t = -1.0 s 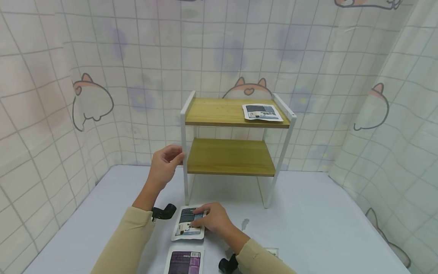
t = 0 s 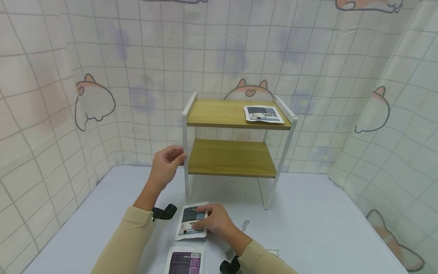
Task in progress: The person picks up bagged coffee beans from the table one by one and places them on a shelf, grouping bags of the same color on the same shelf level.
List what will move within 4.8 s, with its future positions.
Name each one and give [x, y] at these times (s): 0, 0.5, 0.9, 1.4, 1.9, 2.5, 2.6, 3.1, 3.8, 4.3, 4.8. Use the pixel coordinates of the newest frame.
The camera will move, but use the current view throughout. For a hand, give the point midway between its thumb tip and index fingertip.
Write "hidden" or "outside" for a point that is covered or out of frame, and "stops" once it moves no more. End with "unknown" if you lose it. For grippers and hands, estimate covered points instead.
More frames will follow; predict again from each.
blue and white coffee bag: [192, 221] [194, 222] [198, 222] [202, 219] [203, 215] [203, 213] [203, 213] [203, 211] [205, 207] [207, 202] [209, 199]
right hand: [195, 216] [197, 216] [200, 215] [204, 213] [206, 210] [206, 207] [206, 207] [207, 204] [209, 199] [212, 195] [213, 192]

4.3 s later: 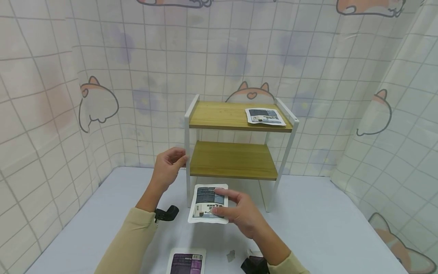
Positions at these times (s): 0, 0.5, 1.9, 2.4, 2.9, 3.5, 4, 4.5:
blue and white coffee bag: [209, 204] [211, 201] [213, 193] [214, 190] [215, 186] [216, 183] [217, 180] [215, 175]
right hand: [213, 196] [215, 194] [217, 185] [218, 184] [220, 180] [221, 177] [222, 174] [220, 168]

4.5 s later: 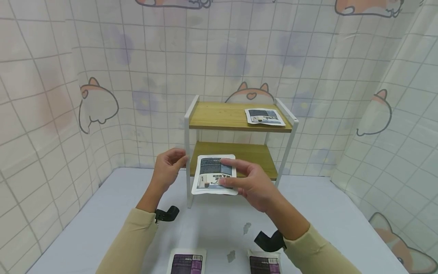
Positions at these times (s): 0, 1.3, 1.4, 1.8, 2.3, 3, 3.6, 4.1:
blue and white coffee bag: [215, 175] [215, 160] [215, 158] [215, 154] [214, 149] [213, 140] [212, 136] [213, 132]
right hand: [220, 168] [221, 154] [221, 153] [220, 148] [219, 143] [219, 136] [218, 132] [219, 132]

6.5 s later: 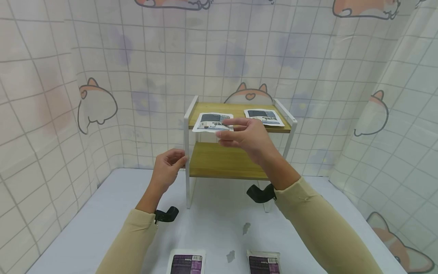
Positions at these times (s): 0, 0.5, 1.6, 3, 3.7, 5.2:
right hand: [219, 128] [219, 127] [218, 125] [220, 123] [221, 123] [237, 159]

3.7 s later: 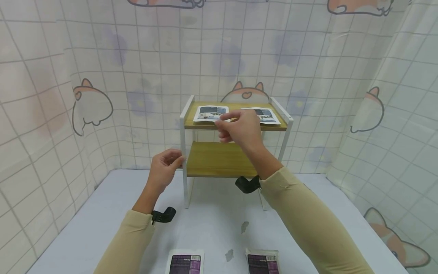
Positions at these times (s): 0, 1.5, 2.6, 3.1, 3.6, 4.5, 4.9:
right hand: [217, 122] [234, 158] [251, 199] [257, 218] [262, 233] [260, 253] [261, 260]

